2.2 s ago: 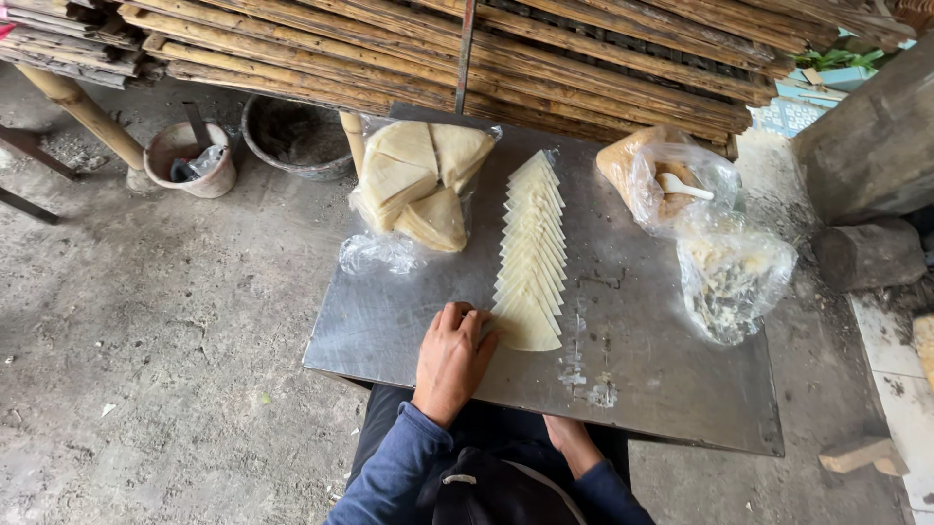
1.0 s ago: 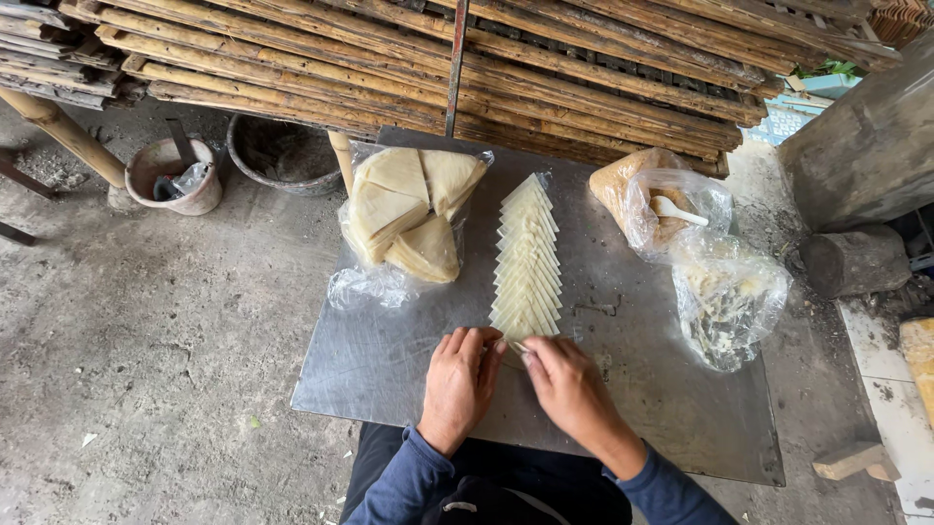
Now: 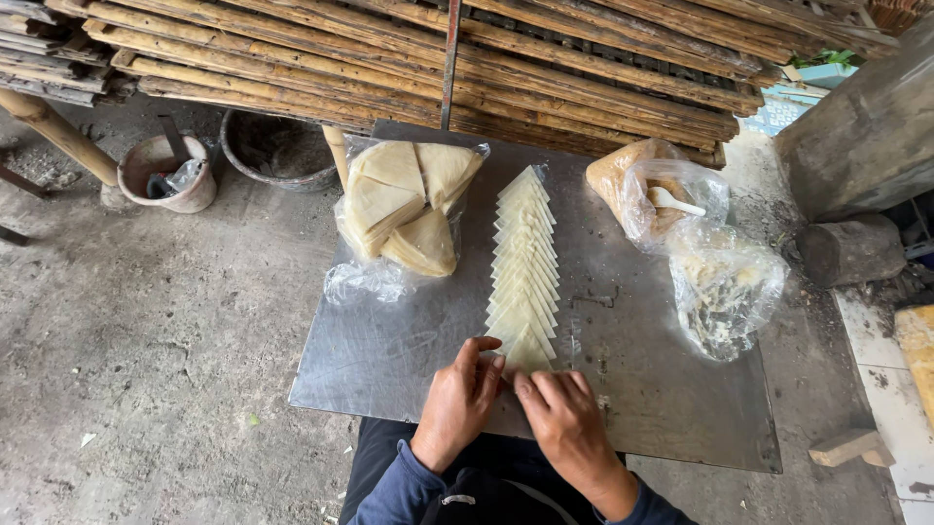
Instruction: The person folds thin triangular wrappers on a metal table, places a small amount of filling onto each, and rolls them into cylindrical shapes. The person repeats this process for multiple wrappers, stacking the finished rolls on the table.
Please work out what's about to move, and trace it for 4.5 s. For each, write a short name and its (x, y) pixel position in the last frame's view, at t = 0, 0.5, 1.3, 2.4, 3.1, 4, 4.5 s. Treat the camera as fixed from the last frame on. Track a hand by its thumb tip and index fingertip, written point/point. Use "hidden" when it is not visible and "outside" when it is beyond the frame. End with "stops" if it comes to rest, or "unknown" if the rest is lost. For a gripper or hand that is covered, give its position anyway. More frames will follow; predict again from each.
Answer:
white plastic spoon: (673, 203) (673, 203) (662, 199) (693, 255) (545, 375) (549, 372) (695, 216)
left hand: (498, 360)/(494, 345) (504, 368)/(492, 354) (507, 380)/(498, 368) (503, 379)/(491, 366) stops
right hand: (523, 394)/(518, 371) (556, 364)/(549, 351) (672, 211)/(679, 204) (726, 285)/(721, 275) (584, 399)/(580, 382) (583, 400)/(582, 385) (723, 234)/(721, 229)

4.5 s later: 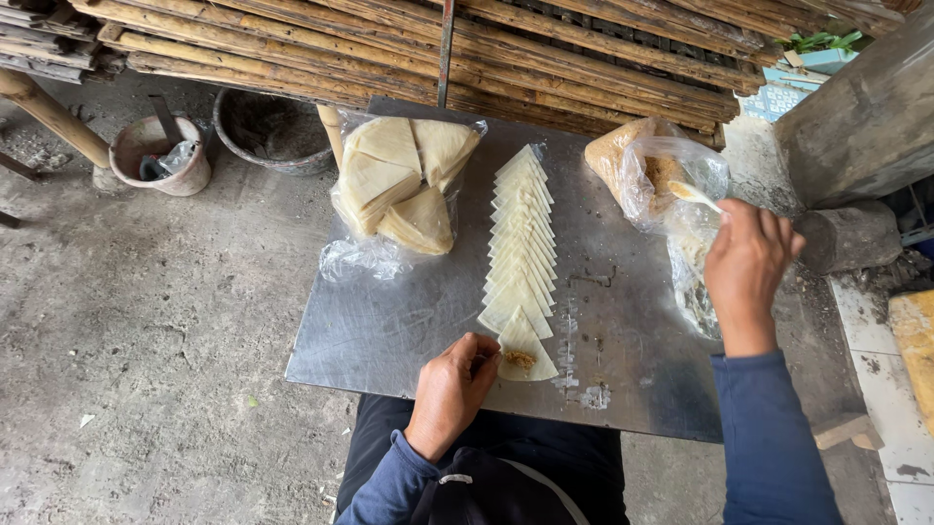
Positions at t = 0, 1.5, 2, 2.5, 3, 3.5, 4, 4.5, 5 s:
white plastic spoon: (696, 197) (660, 195) stops
left hand: (498, 357)/(491, 349) (507, 371)/(505, 361) (508, 375)/(510, 361) (509, 381)/(510, 360) (511, 377)/(507, 364) (506, 368)/(506, 354) (512, 346)/(508, 338) (507, 336)/(501, 332) (504, 355)/(501, 348)
right hand: (723, 215)/(721, 210) (536, 370)/(530, 354) (524, 376)/(524, 362) (525, 396)/(520, 370) (523, 390)/(523, 365) (530, 369)/(525, 351) (532, 346)/(527, 336) (528, 362)/(522, 347) (524, 362)/(526, 344)

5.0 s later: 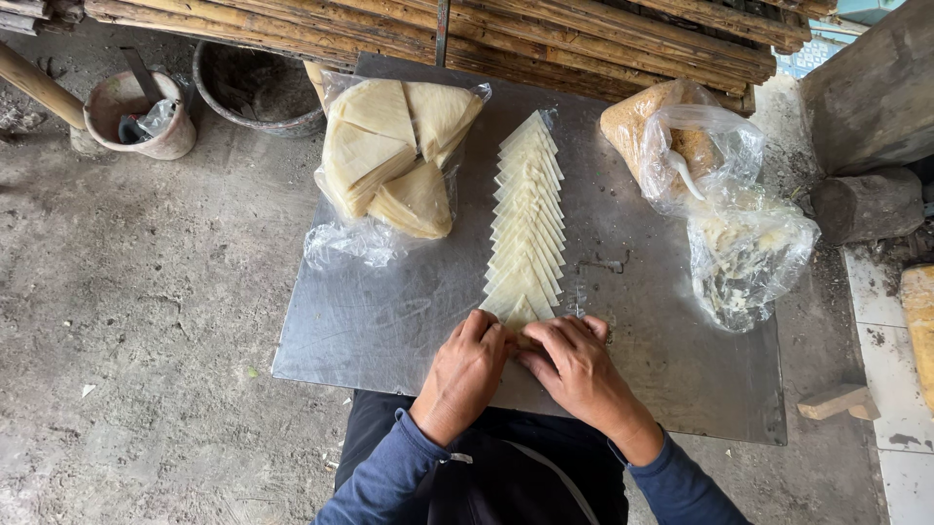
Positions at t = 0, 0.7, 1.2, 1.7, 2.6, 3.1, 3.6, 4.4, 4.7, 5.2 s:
thin triangular pastry wrapper: (518, 335) (517, 333) (515, 328) (517, 326) (515, 322) (519, 314) (525, 290) (549, 476) hidden hidden
left hand: (504, 347)/(501, 339) (507, 342)/(498, 336) (504, 337)/(499, 328) (510, 335)/(500, 331) (505, 337)/(503, 307) (501, 338)/(508, 308) (497, 336)/(503, 316) (499, 332)/(492, 310) (491, 323)/(476, 304) (485, 311)/(473, 305)
right hand: (525, 355)/(527, 336) (525, 353)/(524, 339) (528, 348)/(524, 328) (527, 344)/(524, 324) (531, 333)/(528, 314) (541, 336)/(532, 300) (526, 313)/(532, 260) (563, 487)/(555, 465) (526, 390)/(525, 385) (533, 485)/(519, 468)

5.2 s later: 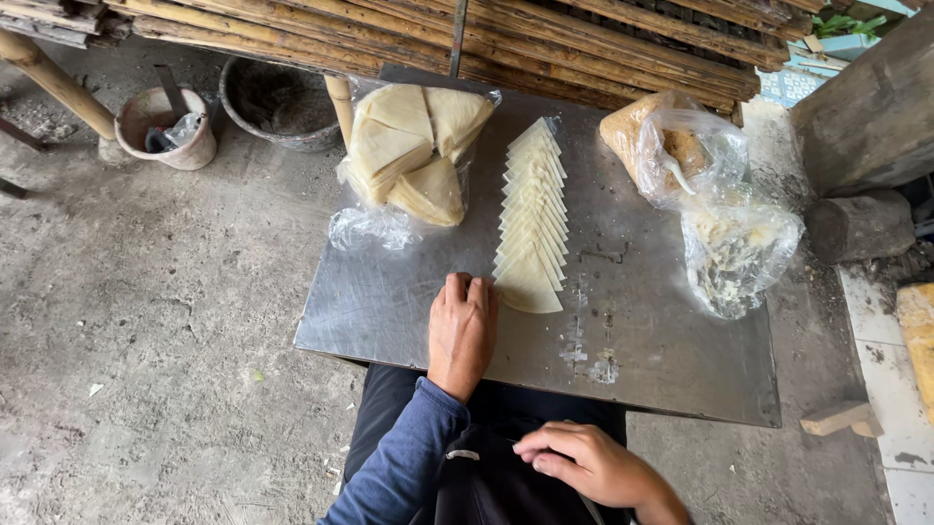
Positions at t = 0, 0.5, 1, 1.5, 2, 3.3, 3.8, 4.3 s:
white plastic spoon: (677, 172) (677, 172) (677, 172) (677, 172) (677, 172) (675, 162) (704, 162) (643, 267)
thin triangular pastry wrapper: (530, 287) (523, 290) (574, 243) (535, 307) (539, 324) stops
left hand: (495, 293)/(485, 287) (503, 289)/(493, 288) (506, 286)/(503, 277) (504, 308)/(499, 298) (515, 318)/(502, 305) (517, 331)/(508, 319) stops
right hand: (539, 461)/(525, 447) (512, 321)/(523, 292) (585, 230)/(583, 226) (530, 344)/(526, 326) (578, 315)/(573, 297) (694, 175)/(693, 167) (733, 178)/(726, 174) (686, 296)/(678, 286)

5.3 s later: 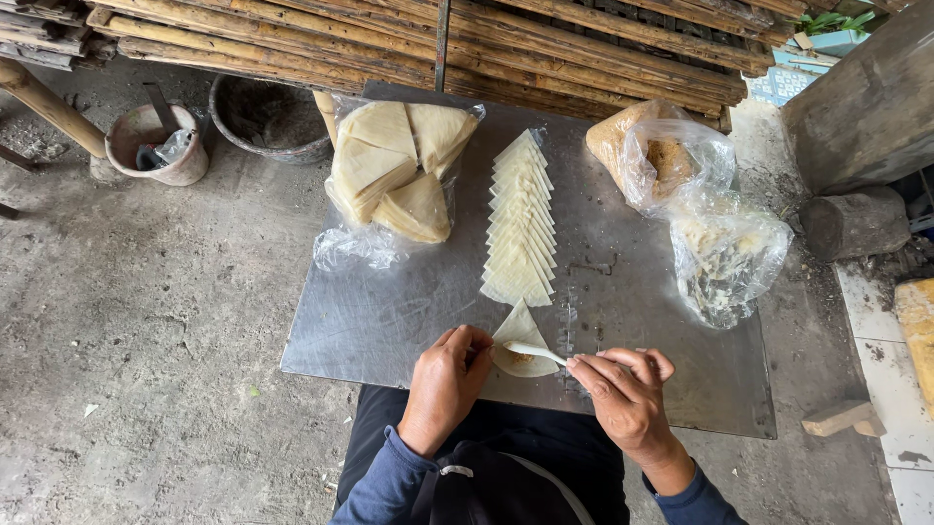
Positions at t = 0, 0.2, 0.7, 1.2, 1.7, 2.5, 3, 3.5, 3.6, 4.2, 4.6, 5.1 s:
white plastic spoon: (536, 351) (535, 353) (540, 351) (724, 169) (655, 166) stops
left hand: (491, 349)/(486, 341) (491, 350)/(486, 340) (491, 352)/(487, 341) (495, 353)/(488, 339) (503, 355)/(504, 343) (510, 361)/(507, 346) (509, 363)/(509, 351) (512, 382)/(512, 357) (509, 376)/(512, 356) (510, 366)/(513, 351) (513, 358)/(514, 347) (517, 339)/(521, 323)
right hand: (573, 375)/(569, 361) (572, 378)/(570, 364) (576, 380)/(578, 365) (762, 208)/(751, 201) (575, 368)/(571, 337) (551, 370)/(546, 349) (528, 373)/(530, 349) (528, 391)/(527, 363) (527, 388)/(526, 362) (528, 374)/(527, 354) (539, 353)/(533, 340) (537, 342)/(538, 326)

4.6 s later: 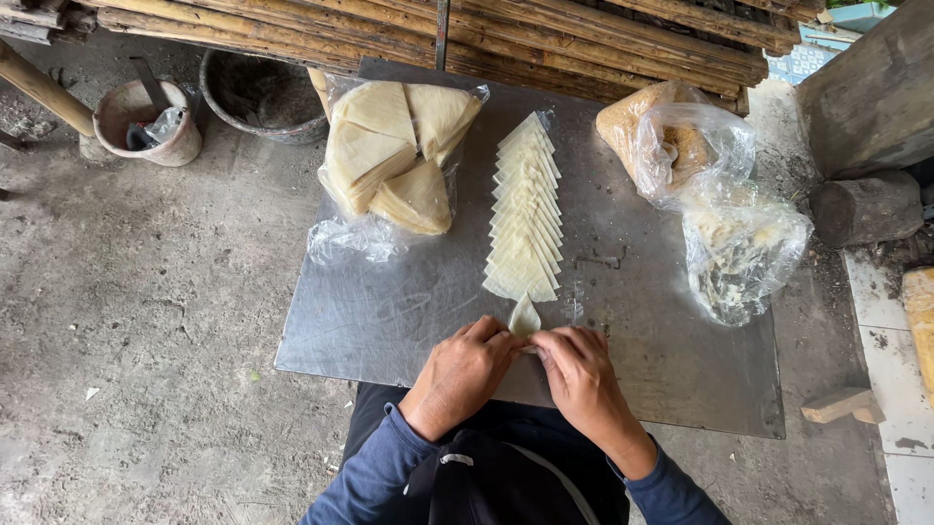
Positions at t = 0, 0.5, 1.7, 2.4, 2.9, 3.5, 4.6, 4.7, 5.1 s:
thin triangular pastry wrapper: (525, 327) (526, 324) (525, 318) (521, 317) (525, 320) (523, 312) (522, 322) (521, 319) (518, 306)
left hand: (514, 355)/(515, 343) (518, 335)/(523, 318) (515, 331)/(510, 321) (514, 321)/(503, 314) (510, 317)/(504, 310) (507, 319)/(505, 304) (490, 328)/(496, 300) stops
right hand: (541, 349)/(535, 335) (540, 337)/(541, 320) (527, 341)/(524, 325) (527, 339)/(526, 321) (530, 334)/(533, 311) (534, 325)/(534, 308) (534, 352)/(533, 324) (533, 350)/(530, 321) (528, 320)/(530, 299)

